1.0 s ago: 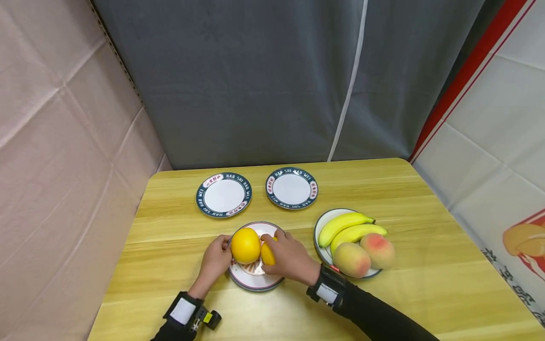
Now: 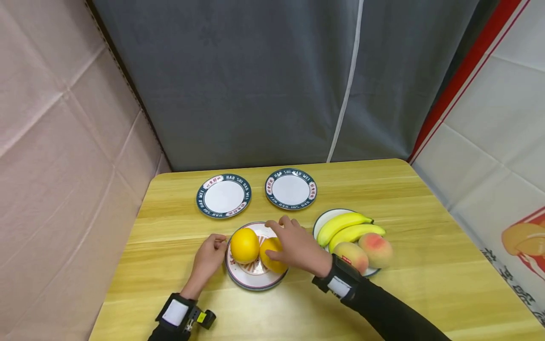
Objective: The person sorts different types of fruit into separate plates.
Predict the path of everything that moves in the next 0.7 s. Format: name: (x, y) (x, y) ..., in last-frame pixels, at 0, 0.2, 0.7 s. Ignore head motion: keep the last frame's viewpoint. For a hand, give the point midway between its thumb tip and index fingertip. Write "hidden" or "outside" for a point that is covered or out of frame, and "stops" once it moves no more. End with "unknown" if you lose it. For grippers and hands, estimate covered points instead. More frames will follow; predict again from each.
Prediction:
left hand: (225, 242) (222, 237) (226, 201)
right hand: (267, 242) (274, 234) (296, 213)

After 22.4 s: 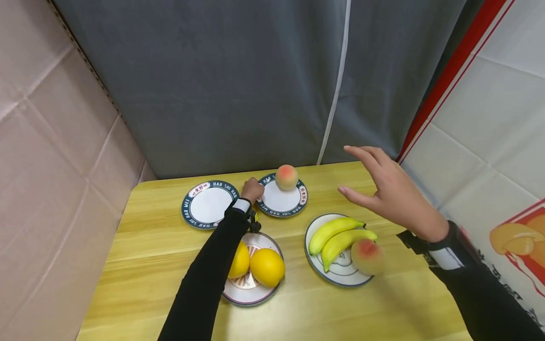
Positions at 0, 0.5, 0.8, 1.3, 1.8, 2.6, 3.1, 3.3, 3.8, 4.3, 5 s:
right hand: (348, 172) (357, 198) (360, 210) (362, 226) (359, 237) (356, 250) stops

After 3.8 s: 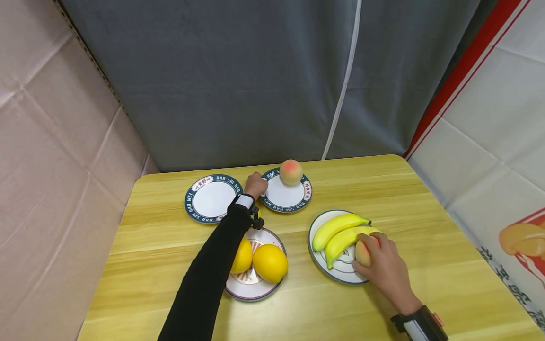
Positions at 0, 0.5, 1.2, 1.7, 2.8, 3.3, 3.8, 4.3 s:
peach: (368, 252) (367, 253) (367, 250) (374, 245) (391, 209) (387, 190) (382, 171) (375, 162)
right hand: (362, 252) (363, 252) (363, 250) (370, 244) (386, 206) (381, 186) (375, 167) (368, 158)

